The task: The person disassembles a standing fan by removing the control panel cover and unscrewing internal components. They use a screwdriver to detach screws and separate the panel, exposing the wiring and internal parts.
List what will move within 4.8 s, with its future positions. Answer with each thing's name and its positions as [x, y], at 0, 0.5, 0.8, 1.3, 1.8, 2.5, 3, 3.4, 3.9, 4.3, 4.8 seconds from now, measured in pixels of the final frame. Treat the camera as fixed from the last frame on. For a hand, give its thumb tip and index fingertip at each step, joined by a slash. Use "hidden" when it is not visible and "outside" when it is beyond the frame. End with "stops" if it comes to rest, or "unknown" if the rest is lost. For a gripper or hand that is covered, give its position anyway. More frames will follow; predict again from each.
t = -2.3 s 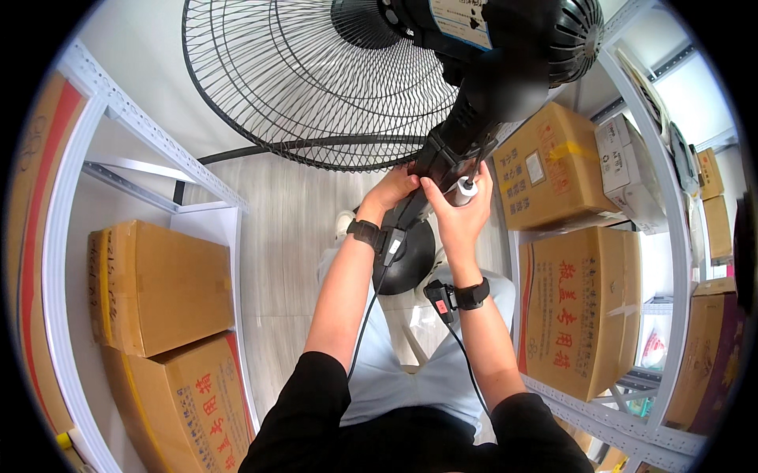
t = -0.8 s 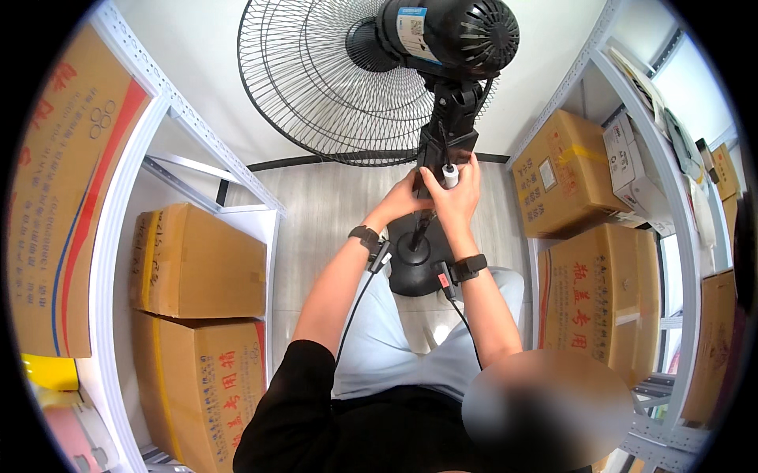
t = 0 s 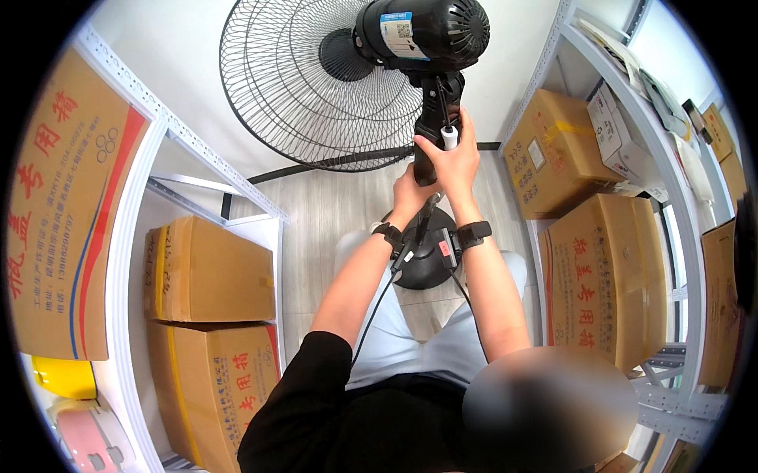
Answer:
grey and white screwdriver: [449, 134] [447, 131] [452, 139] [462, 139] [461, 139] [468, 139] [472, 142] [495, 182] [463, 250] [456, 257] [457, 255]
black control panel cover: [422, 144] [422, 146] [427, 151] [433, 147] [424, 144] [450, 147] [457, 144] [459, 148] [452, 158] stops
left hand: [443, 183]/[422, 170] [437, 188]/[426, 165] [429, 185]/[435, 160] [428, 183]/[428, 155] [425, 177]/[433, 151] [426, 202]/[437, 167] [426, 205]/[436, 168] [429, 204]/[438, 169] [410, 181]/[435, 177] [414, 180]/[439, 182] [418, 177]/[439, 182]
right hand: [418, 138]/[461, 109] [418, 140]/[460, 109] [419, 147]/[459, 116] [420, 147]/[461, 116] [420, 147]/[461, 117] [424, 145]/[465, 118] [430, 147]/[470, 118] [464, 175]/[490, 158] [455, 261]/[456, 258] stops

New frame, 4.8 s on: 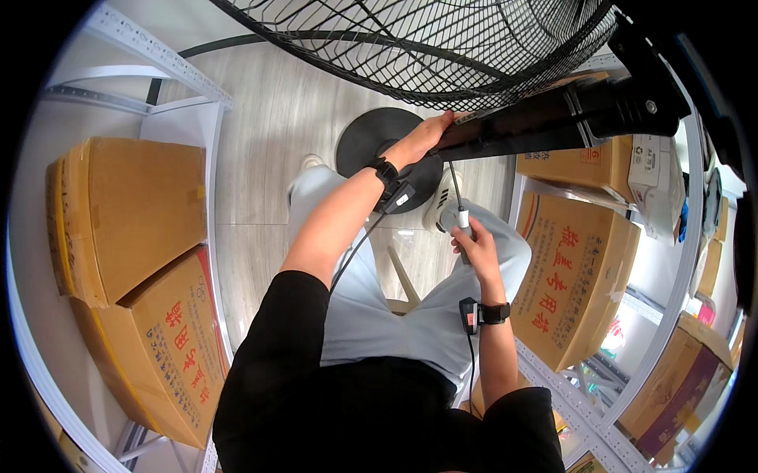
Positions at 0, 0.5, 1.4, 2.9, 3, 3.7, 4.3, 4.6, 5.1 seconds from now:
grey and white screwdriver: [463, 219] [462, 213] [470, 207] [474, 203] [474, 204] [467, 208] [465, 210] [463, 212] [464, 221]
left hand: [453, 109]/[472, 122] [455, 116]/[469, 115] [457, 115]/[472, 115] [455, 114]/[471, 118] [456, 114]/[472, 118] [458, 116]/[474, 121] [453, 113]/[469, 118] [449, 108]/[462, 109] [447, 106]/[466, 116]
right hand: [454, 231]/[453, 223] [453, 223]/[453, 215] [466, 216]/[473, 209] [495, 225]/[489, 216] [495, 224]/[488, 216] [488, 224]/[473, 222] [484, 221]/[466, 220] [476, 224]/[462, 225] [476, 234]/[463, 231]

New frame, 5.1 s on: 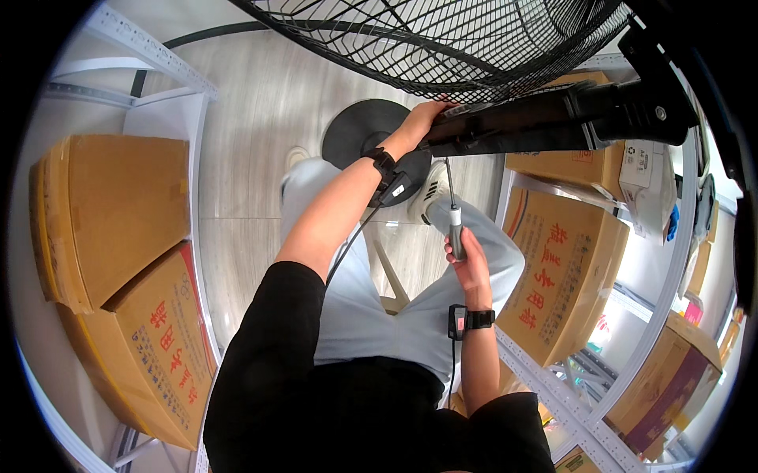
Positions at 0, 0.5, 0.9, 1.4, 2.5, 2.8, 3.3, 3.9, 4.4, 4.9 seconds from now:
grey and white screwdriver: [455, 216] [458, 222] [452, 227] [491, 234] [493, 218] [494, 213] [483, 210] [493, 219] [503, 247] [567, 187]
small metal screw: hidden [447, 164] [436, 163] [495, 168] [524, 246] [599, 268] [584, 265] [590, 281] hidden hidden
left hand: [440, 99]/[460, 110] [405, 112]/[409, 114] [434, 161]/[445, 162] [473, 193]/[484, 190] [509, 222]/[509, 223] [499, 213]/[498, 208] [489, 203]/[486, 198] [501, 210]/[497, 207] [523, 216]/[519, 222] [485, 133]/[477, 87]
right hand: [466, 230]/[453, 227] [471, 234]/[457, 236] [467, 238]/[452, 241] [498, 254]/[485, 249] [522, 254]/[532, 250] [597, 271]/[597, 270] [586, 267]/[586, 267] [590, 277]/[592, 275] [482, 248]/[486, 231] [545, 161]/[569, 141]

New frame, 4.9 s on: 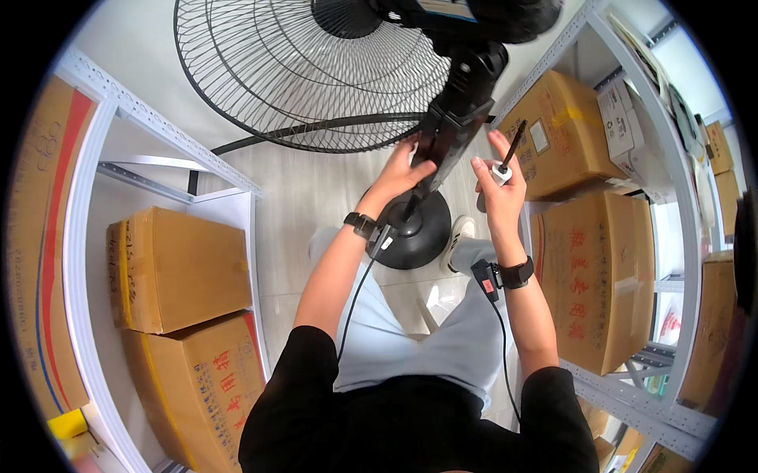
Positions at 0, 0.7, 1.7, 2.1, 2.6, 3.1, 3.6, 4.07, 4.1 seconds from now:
grey and white screwdriver: [501, 173] [479, 150] [447, 207] [411, 214] [415, 234] [414, 236] [393, 214] [391, 205] [389, 204]
black control panel cover: [426, 140] [423, 128] [384, 185] [359, 202] [339, 217] [333, 204] stops
left hand: [433, 166]/[423, 136] [423, 161]/[430, 138] [402, 213]/[396, 163] [392, 226]/[372, 168] [357, 226]/[349, 205] [348, 209]/[338, 192] [353, 211]/[343, 195] stops
right hand: [468, 162]/[487, 138] [442, 141]/[495, 100] [420, 205]/[433, 181] [388, 220]/[399, 190] [417, 252]/[414, 224] [424, 252]/[418, 225] [409, 233]/[410, 212] [408, 224]/[410, 201] [408, 218]/[412, 196]

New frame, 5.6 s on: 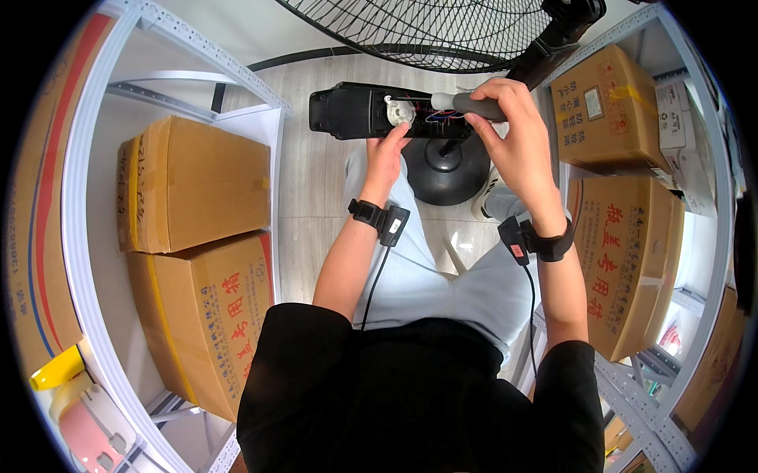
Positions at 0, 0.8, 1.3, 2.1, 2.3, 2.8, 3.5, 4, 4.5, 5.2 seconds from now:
grey and white screwdriver: [443, 102] [443, 100] [447, 99] [432, 126] [433, 132] [437, 128] [446, 109] [451, 114] [474, 138] [467, 140]
black control panel cover: [384, 114] [384, 112] [385, 111] [382, 109] [384, 108] [380, 111] [397, 105] [394, 106] [397, 112] [400, 114]
small metal screw: hidden hidden hidden [364, 115] [368, 119] [369, 113] [379, 89] [373, 96] hidden hidden
left hand: [405, 125]/[397, 108] [404, 125]/[396, 108] [404, 125]/[396, 109] [394, 120]/[390, 107] [387, 117]/[382, 107] [377, 119]/[359, 115] [381, 97]/[343, 78] [372, 102]/[371, 92] [375, 107]/[363, 96] [398, 115]/[368, 96]
right hand: [462, 115]/[481, 88] [464, 113]/[479, 82] [469, 101]/[488, 73] [459, 137]/[469, 120] [457, 144]/[463, 125] [463, 137]/[470, 123] [472, 117]/[480, 110] [476, 123]/[484, 111] [499, 148]/[506, 136] [489, 146]/[497, 136]

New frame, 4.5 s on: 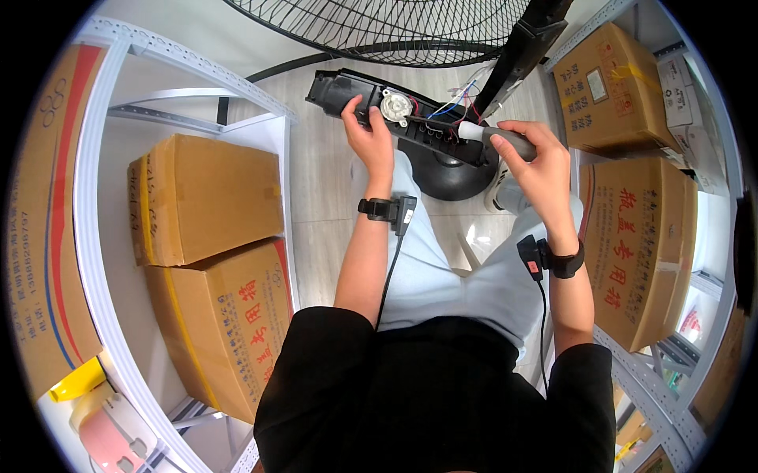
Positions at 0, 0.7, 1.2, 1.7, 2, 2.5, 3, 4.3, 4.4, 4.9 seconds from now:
grey and white screwdriver: [470, 131] [464, 134] [461, 132] [445, 121] [433, 119] [429, 117] [434, 115] [449, 105] [448, 103] [421, 108]
black control panel cover: [394, 111] [398, 113] [399, 112] [401, 113] [402, 115] [402, 118] [405, 120] stops
left hand: [372, 108]/[359, 98] [395, 114]/[364, 98] [397, 114]/[368, 98] [398, 116]/[370, 100] [396, 115]/[371, 103] [397, 114]/[371, 101] [400, 116]/[375, 102] [392, 116]/[380, 103] [391, 116]/[380, 104] [392, 116]/[387, 112]
right hand: [496, 139]/[504, 126] [487, 138]/[495, 127] [484, 135]/[493, 126] [462, 119]/[479, 106] [441, 118]/[461, 100] [442, 111]/[447, 92] [449, 116]/[457, 92] [474, 102]/[484, 81] [476, 100]/[486, 80] [447, 106]/[457, 87]

